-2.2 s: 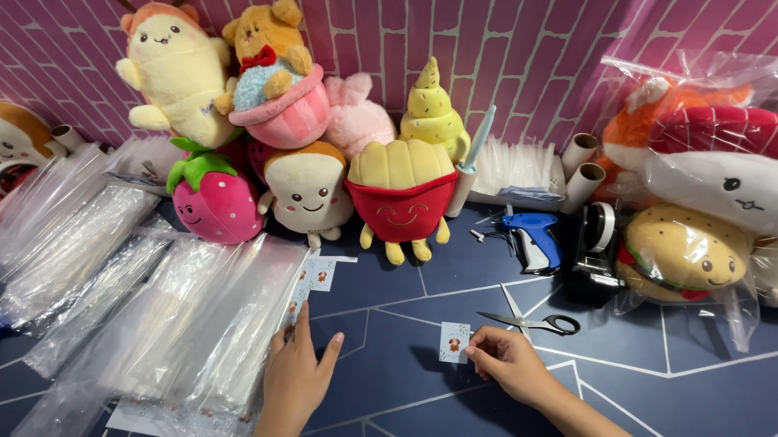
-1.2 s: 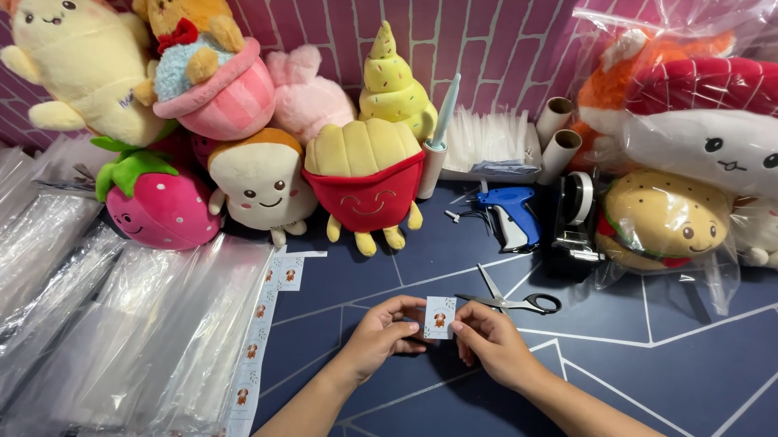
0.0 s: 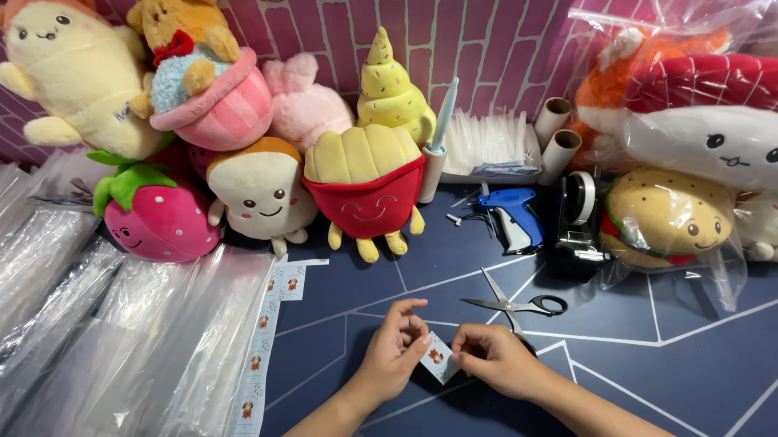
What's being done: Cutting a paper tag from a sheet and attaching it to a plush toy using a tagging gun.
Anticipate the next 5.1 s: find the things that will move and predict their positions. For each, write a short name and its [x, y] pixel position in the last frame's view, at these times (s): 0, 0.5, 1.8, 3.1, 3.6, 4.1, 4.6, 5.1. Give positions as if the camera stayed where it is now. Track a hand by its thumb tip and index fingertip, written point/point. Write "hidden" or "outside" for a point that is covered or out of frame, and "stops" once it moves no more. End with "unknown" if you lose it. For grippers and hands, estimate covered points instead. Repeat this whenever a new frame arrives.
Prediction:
small blue paper tag with fox picture: [439, 358] [440, 331] [424, 316] stops
black-handled scissors: [508, 307] [508, 307] [516, 318] [467, 367] stops
left hand: [429, 337]/[426, 305] [436, 340]/[439, 334] [425, 327]/[423, 318] [423, 344]/[413, 297] stops
right hand: [452, 355]/[460, 362] [457, 337]/[459, 344] [542, 345]/[553, 328] [463, 405]/[463, 406] stops

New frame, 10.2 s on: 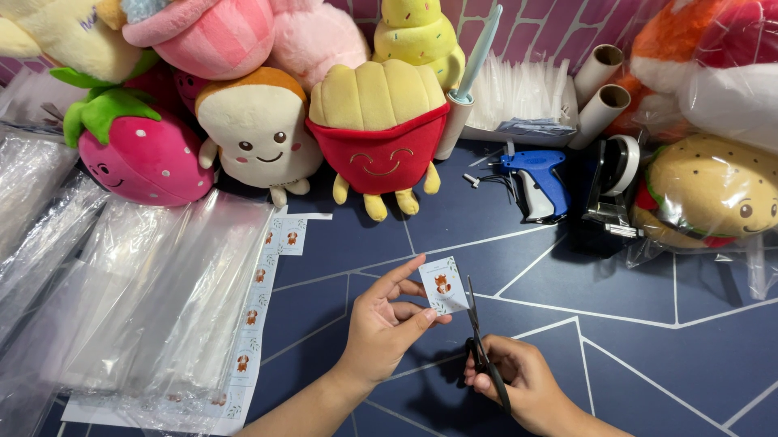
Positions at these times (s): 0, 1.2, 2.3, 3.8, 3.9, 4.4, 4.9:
right hand: [469, 376]/[471, 373] [470, 370]/[471, 370] [466, 368]/[478, 376] [467, 366]/[488, 377] stops

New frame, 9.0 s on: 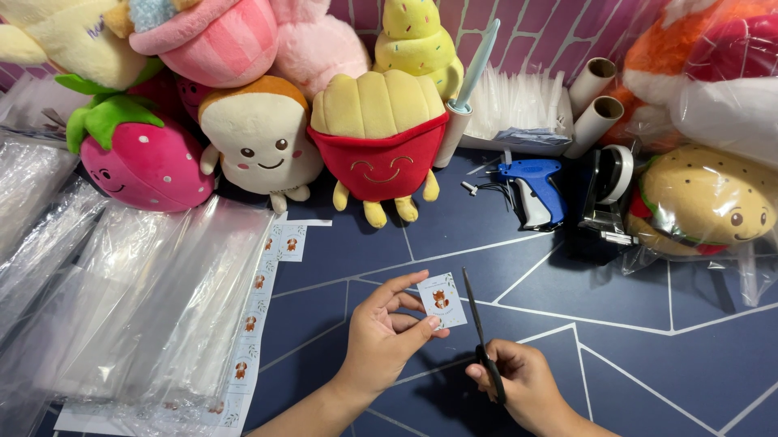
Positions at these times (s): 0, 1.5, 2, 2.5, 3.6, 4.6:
small blue paper tag with fox picture: [441, 300] [431, 281] [416, 289] [419, 291] stops
black-handled scissors: [481, 335] [535, 243] [511, 274] [525, 261] [506, 230] [506, 230]
blue tagging gun: [534, 183] [534, 183] [534, 183] [534, 183] [523, 167] [598, 188]
left hand: [437, 319]/[429, 275] [420, 295]/[416, 275] [401, 290]/[409, 277] [411, 288]/[408, 271] [415, 292]/[411, 271] [418, 293]/[410, 265]
right hand: [468, 367]/[497, 380] [538, 292]/[549, 266] [531, 307]/[543, 277] [516, 295]/[535, 289] [539, 196]/[535, 174] [607, 209]/[619, 145]

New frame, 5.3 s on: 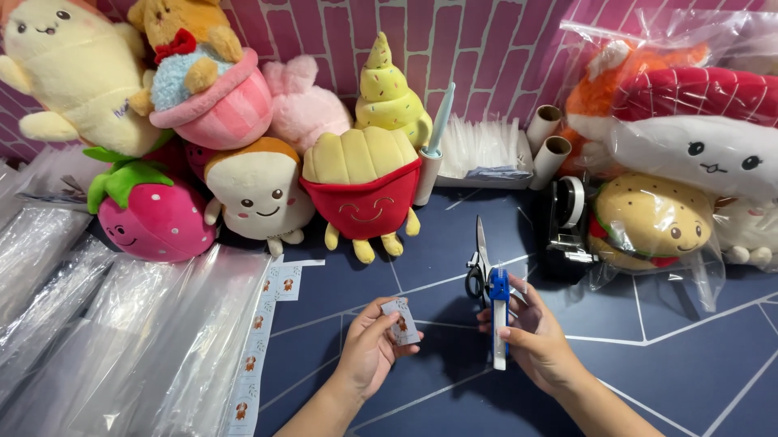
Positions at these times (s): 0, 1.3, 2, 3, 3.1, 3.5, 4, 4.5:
small blue paper tag with fox picture: [400, 322] [411, 294] [408, 299] [417, 312] [417, 312] [417, 304] stops
blue tagging gun: [500, 310] [486, 297] [483, 301] [475, 315] [475, 316] [476, 315] [480, 316] [485, 315]
left hand: [396, 314]/[401, 303] [394, 298]/[408, 270] [395, 290]/[405, 268] [409, 304]/[416, 295] [408, 304]/[411, 296] [401, 304]/[414, 295] [406, 308]/[421, 295] [406, 307]/[412, 292]
right hand: [499, 331]/[504, 276] [471, 316]/[464, 301] [468, 321]/[461, 304] [460, 334]/[470, 335] [459, 335]/[457, 325] [460, 335]/[453, 311] [461, 337]/[452, 322] [467, 331]/[455, 316]

